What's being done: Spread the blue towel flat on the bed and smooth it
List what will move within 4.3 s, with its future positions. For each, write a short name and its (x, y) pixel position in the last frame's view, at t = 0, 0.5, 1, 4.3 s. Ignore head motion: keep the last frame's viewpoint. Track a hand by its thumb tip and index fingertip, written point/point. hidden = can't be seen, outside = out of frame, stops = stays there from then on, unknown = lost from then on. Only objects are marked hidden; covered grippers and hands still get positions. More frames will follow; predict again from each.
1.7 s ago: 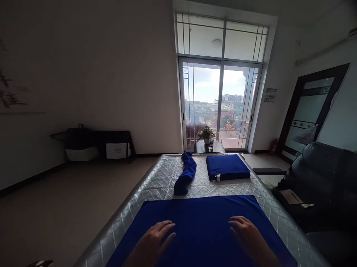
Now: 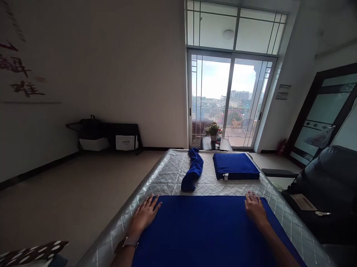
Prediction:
left hand: (159, 205)/(157, 195) (173, 208)/(172, 197) (170, 208)/(172, 197) (159, 206)/(161, 196)
right hand: (239, 201)/(237, 194) (193, 212)/(192, 199) (262, 206)/(260, 198) (260, 207)/(261, 198)

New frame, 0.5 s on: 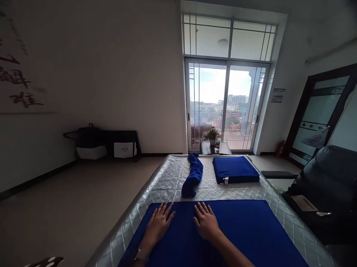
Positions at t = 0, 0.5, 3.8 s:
left hand: (173, 215)/(173, 204) (171, 215)/(173, 204) (160, 214)/(162, 203)
right hand: (194, 218)/(193, 204) (263, 209)/(260, 201) (261, 209)/(262, 201)

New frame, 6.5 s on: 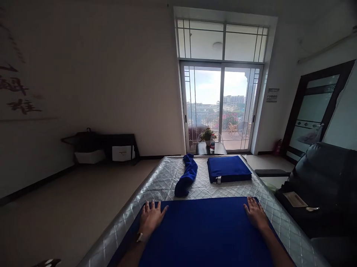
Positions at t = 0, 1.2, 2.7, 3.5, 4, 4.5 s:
left hand: (168, 207)/(164, 202) (136, 255)/(136, 235) (141, 252)/(150, 233) (205, 211)/(203, 200) (148, 216)/(154, 207) (155, 209)/(152, 201)
right hand: (246, 206)/(246, 200) (238, 204)/(236, 198) (260, 238)/(257, 224) (203, 210)/(204, 200) (248, 207)/(248, 199) (248, 205)/(250, 197)

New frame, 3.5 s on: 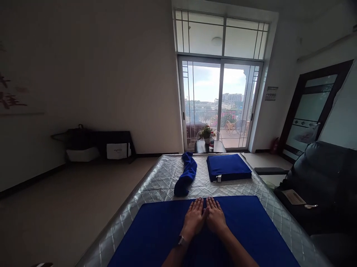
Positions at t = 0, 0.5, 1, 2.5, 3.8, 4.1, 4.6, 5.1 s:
left hand: (206, 211)/(205, 199) (147, 217)/(153, 207) (154, 209)/(152, 201) (171, 211)/(170, 202) (169, 211)/(166, 202) (210, 221)/(211, 208) (158, 238)/(166, 220) (185, 243)/(182, 223)
right hand: (204, 210)/(205, 199) (250, 206)/(249, 198) (250, 204)/(251, 196) (230, 209)/(232, 199) (241, 203)/(241, 194) (206, 223)/(203, 207) (240, 219)/(240, 209) (227, 230)/(225, 214)

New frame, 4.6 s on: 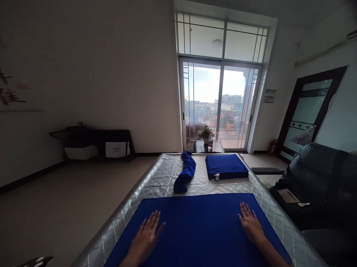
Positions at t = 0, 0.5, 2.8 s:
left hand: (158, 231)/(166, 215) (183, 236)/(182, 217) (178, 237)/(179, 216)
right hand: (236, 214)/(236, 205) (223, 224)/(222, 209) (219, 231)/(219, 216)

